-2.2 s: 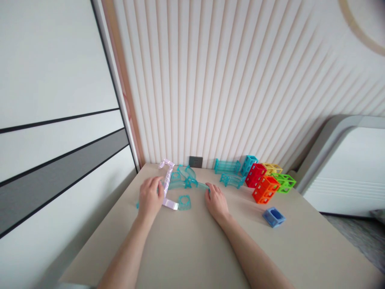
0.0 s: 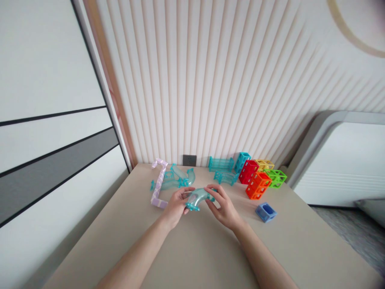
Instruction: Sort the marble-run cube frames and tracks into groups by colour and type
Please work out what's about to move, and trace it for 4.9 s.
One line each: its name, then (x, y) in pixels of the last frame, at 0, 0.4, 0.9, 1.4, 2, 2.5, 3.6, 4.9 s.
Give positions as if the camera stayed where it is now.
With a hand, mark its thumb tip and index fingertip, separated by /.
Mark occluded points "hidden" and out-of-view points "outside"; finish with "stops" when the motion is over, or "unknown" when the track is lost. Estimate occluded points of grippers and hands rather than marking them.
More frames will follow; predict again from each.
curved teal track half: (196, 199) (195, 196) (197, 192) (197, 192) (197, 192) (196, 191) (195, 189) (184, 179)
curved teal track half: (200, 194) (198, 192) (200, 190) (199, 189) (199, 190) (198, 188) (197, 188) (186, 177)
left hand: (197, 196)/(196, 191) (187, 186)/(192, 187) (196, 197)/(191, 184) (196, 198)/(190, 186) (195, 196)/(189, 185) (193, 193)/(187, 185) (192, 192)/(186, 185) (180, 184)/(175, 179)
right hand: (209, 199)/(203, 188) (206, 198)/(203, 187) (206, 195)/(205, 185) (205, 194)/(205, 186) (204, 195)/(204, 187) (204, 194)/(208, 182) (202, 194)/(207, 183) (203, 190)/(203, 181)

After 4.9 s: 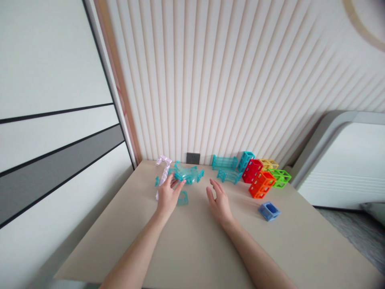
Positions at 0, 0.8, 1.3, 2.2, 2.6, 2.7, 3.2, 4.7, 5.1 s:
curved teal track half: (188, 177) (182, 172) (190, 175) (210, 202) stops
curved teal track half: (190, 174) (184, 170) (191, 173) (211, 201) stops
curved teal track piece: hidden (193, 173) (210, 172) (213, 198) stops
left hand: (184, 181)/(180, 176) (178, 176)/(173, 172) (184, 181)/(180, 175) (203, 205)/(201, 197) (201, 204)/(199, 196) stops
right hand: (207, 188)/(207, 179) (187, 182)/(188, 177) (212, 176)/(209, 173) (226, 202)/(219, 199) (224, 205)/(217, 201) (223, 205)/(217, 201) (218, 207)/(216, 201) (218, 206)/(222, 200) (218, 207)/(222, 202)

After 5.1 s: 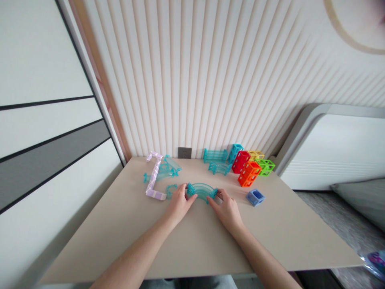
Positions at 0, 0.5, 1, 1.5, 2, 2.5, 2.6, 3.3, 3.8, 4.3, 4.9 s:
curved teal track half: (202, 192) (202, 192) (202, 192) (202, 191) (201, 191) (212, 183) (215, 181) (222, 178) stops
curved teal track half: (203, 190) (202, 190) (203, 191) (202, 190) (202, 189) (212, 181) (216, 180) (223, 177) stops
curved teal track piece: (203, 188) (203, 188) (203, 188) (203, 188) (203, 188) (213, 180) (216, 178) (223, 176) stops
left hand: (195, 194)/(190, 188) (195, 194)/(190, 188) (194, 196)/(190, 187) (192, 198)/(189, 191) (192, 197)/(189, 191) (204, 188)/(200, 184) (208, 187)/(203, 182) (216, 183)/(210, 180) stops
right hand: (210, 197)/(213, 192) (210, 197)/(214, 192) (209, 200)/(214, 192) (209, 199)/(213, 196) (209, 199)/(213, 196) (220, 189)/(222, 187) (223, 187)/(224, 186) (229, 188)/(225, 184) (226, 188)/(222, 188) (251, 193)/(252, 185) (253, 194)/(258, 187)

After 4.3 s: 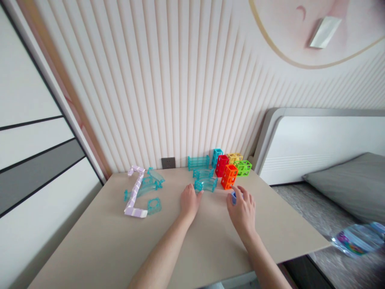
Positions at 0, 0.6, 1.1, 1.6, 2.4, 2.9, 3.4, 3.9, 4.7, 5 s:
lilac and white snake puzzle: (135, 191) (135, 191) (135, 191) (131, 188) (134, 188) (134, 189) (130, 185) (134, 188) (156, 194) (154, 197)
teal square tile with hole: (154, 206) (154, 206) (154, 206) (157, 205) (162, 197) (155, 197) stops
left hand: (200, 191)/(194, 188) (198, 191)/(193, 187) (141, 189)/(143, 187) (151, 197)/(156, 194) (133, 197)/(134, 188) (133, 196)/(133, 192) (132, 193)/(131, 191) (147, 189)/(141, 186) (173, 197)/(171, 188) (171, 198)/(171, 188)
right hand: (230, 195)/(231, 187) (232, 195)/(237, 188) (169, 214)/(163, 204) (160, 211)/(157, 201) (172, 200)/(168, 191) (170, 202)/(165, 196) (169, 202)/(164, 197) (159, 206)/(162, 192) (176, 194)/(175, 194) (175, 197)/(172, 195)

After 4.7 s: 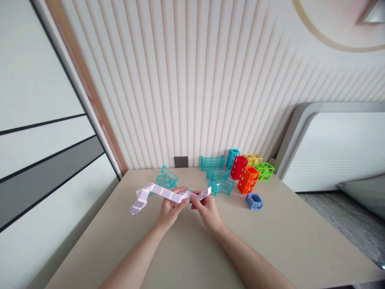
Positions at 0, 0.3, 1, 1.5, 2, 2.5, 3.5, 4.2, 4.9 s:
lilac and white snake puzzle: (171, 195) (169, 197) (168, 201) (175, 199) (173, 198) (174, 202) (177, 193) (176, 195) (180, 193)
left hand: (188, 199)/(186, 189) (186, 200)/(185, 189) (186, 203)/(184, 188) (186, 200)/(186, 188) (185, 202)/(187, 188) (187, 216)/(193, 201) (185, 196)/(188, 197) (185, 195)/(186, 189) (187, 199)/(188, 192)
right hand: (191, 196)/(189, 195) (190, 199)/(186, 196) (192, 203)/(186, 193) (197, 195)/(195, 191) (196, 194)/(194, 196) (197, 196)/(201, 204) (195, 195)/(200, 190) (195, 197)/(199, 195) (194, 193)/(199, 189)

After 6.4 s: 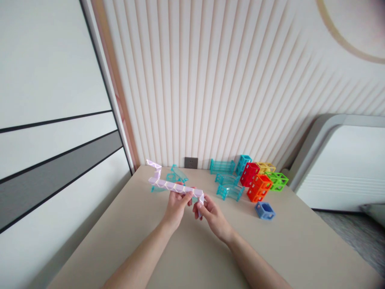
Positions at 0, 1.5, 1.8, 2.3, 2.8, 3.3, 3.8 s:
lilac and white snake puzzle: (177, 188) (177, 187) (177, 188) (187, 193) (205, 215) (225, 220) (219, 226)
left hand: (192, 192)/(183, 185) (195, 194)/(187, 188) (197, 195)/(192, 192) (199, 207)/(195, 208) (205, 238)/(204, 235) (203, 195)/(203, 192) (199, 208)/(201, 194)
right hand: (197, 203)/(194, 201) (200, 201)/(197, 196) (199, 201)/(198, 196) (209, 196)/(199, 195) (223, 185)/(211, 184) (232, 185)/(220, 186) (214, 198)/(203, 211)

